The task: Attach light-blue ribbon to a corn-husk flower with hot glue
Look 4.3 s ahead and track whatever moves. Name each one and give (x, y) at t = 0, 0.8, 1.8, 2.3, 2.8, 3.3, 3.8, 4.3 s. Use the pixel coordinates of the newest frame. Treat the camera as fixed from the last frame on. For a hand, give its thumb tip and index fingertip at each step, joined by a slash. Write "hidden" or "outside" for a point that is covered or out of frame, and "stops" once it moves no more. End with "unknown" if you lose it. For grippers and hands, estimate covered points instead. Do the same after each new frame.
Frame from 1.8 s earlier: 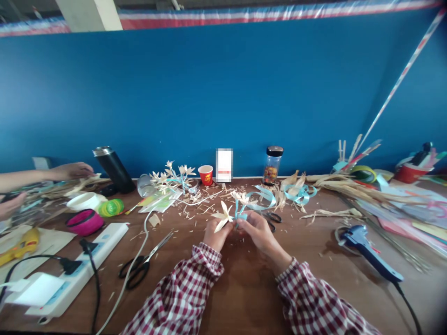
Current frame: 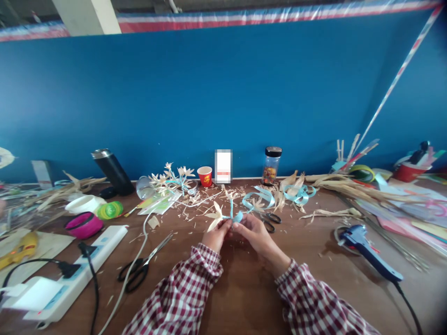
corn-husk flower sprig with light-blue ribbon: (226, 216) (227, 218) (223, 213) (230, 218) (238, 214) (238, 212) (241, 217) (234, 214)
right hand: (235, 224)/(235, 223) (239, 229)/(233, 230) (235, 234)/(228, 223) (236, 222)/(236, 226) (241, 221)/(242, 230) (242, 220)/(241, 225) (242, 217)/(241, 226) (238, 223)/(244, 219)

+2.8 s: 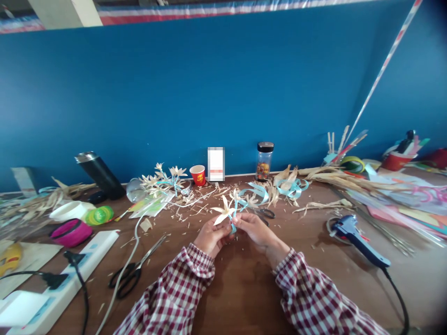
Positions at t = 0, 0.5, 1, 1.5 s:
right hand: (233, 219)/(234, 227) (234, 217)/(233, 223) (234, 215)/(234, 224) (231, 221)/(237, 217)

